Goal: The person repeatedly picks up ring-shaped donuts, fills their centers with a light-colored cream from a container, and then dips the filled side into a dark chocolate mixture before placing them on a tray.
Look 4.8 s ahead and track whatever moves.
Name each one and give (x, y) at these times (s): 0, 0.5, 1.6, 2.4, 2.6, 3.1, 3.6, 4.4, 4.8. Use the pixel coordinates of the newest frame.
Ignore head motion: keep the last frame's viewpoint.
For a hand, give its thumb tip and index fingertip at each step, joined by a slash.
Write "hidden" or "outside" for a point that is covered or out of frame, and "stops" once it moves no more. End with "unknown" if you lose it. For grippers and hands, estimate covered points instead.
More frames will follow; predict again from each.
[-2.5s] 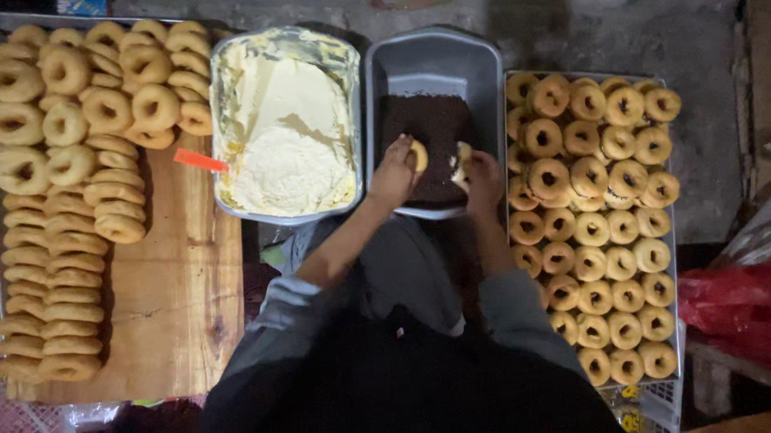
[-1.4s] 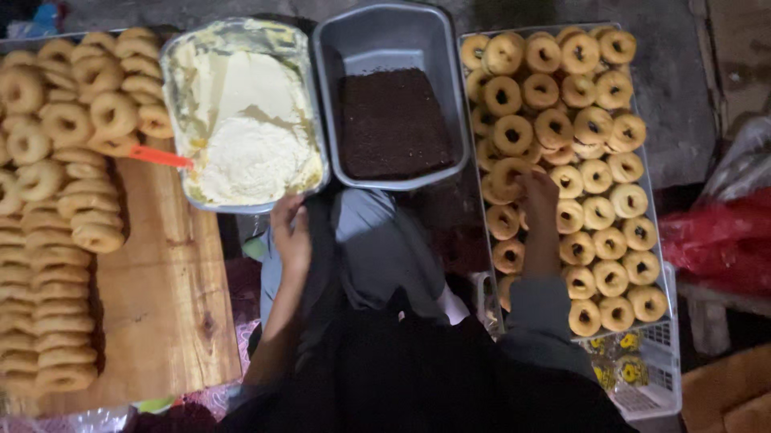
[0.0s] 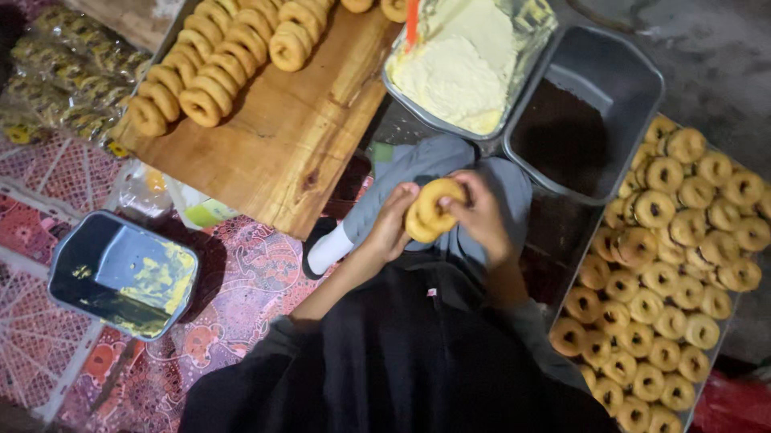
golden ring donut: (441, 201) (470, 210) (420, 114) (517, 142) (584, 157) (590, 138) (701, 261) (682, 263) (672, 265)
golden ring donut: (420, 224) (422, 201) (405, 139) (488, 141) (548, 140) (546, 159) hidden hidden hidden
golden ring donut: (288, 52) (288, 52) (288, 52) (288, 52) (288, 52) (288, 52) (288, 52) (287, 42) (372, 129)
golden ring donut: (294, 37) (294, 37) (294, 37) (294, 37) (294, 37) (294, 37) (294, 37) (294, 31) (381, 141)
left hand: (411, 190)/(414, 190) (412, 176)/(414, 177) (395, 115)/(412, 111) (491, 142)/(503, 138) (550, 142)/(547, 133) (554, 143)/(565, 145) (549, 143)/(554, 124) (315, 50)/(282, 25) (368, 119)/(358, 115)
right hand: (443, 198)/(449, 178) (477, 211)/(468, 190) (440, 102)/(436, 84) (528, 150)/(536, 133) (576, 167)/(582, 157) (596, 154)/(616, 145) (690, 266)/(704, 260) (676, 230)/(686, 237) (467, 158)/(473, 137)

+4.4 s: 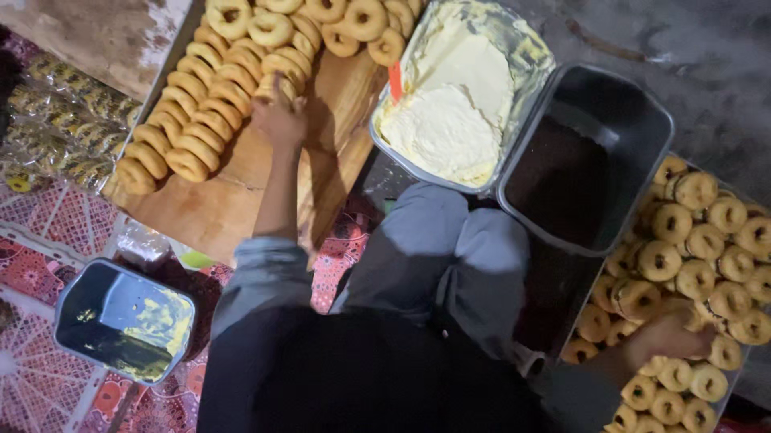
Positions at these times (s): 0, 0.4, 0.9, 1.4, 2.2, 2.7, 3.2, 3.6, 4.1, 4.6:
golden ring donut: (272, 95) (359, 181) (408, 194) (434, 142) (575, 212) (598, 195) (732, 343) (725, 344) (714, 346) (700, 348)
golden ring donut: (279, 82) (370, 191) (389, 209) (395, 185) (539, 190) (535, 205) hidden hidden hidden hidden
golden ring donut: (283, 69) (283, 69) (283, 69) (283, 69) (283, 69) (283, 69) (283, 69) (283, 69) (276, 76) (394, 205)
golden ring donut: (292, 59) (292, 59) (292, 59) (292, 59) (292, 59) (292, 59) (292, 59) (292, 59) (287, 66) (400, 219)
left hand: (300, 104)/(264, 84) (353, 177)/(343, 171) (368, 190)/(379, 192) (368, 175)/(394, 174) (543, 198)/(540, 190) (545, 190)/(559, 192) (525, 192)/(528, 180) (321, 197)/(310, 196) (312, 80)/(286, 70) (399, 219)/(368, 201)
right hand: (681, 296)/(692, 303) (454, 221)/(462, 196) (408, 210)/(410, 187) (423, 170)/(418, 156) (578, 215)/(581, 209) (586, 211)/(605, 197) (744, 356)/(743, 347) (701, 327)/(699, 328) (695, 292)/(708, 295) (419, 217)/(416, 208)

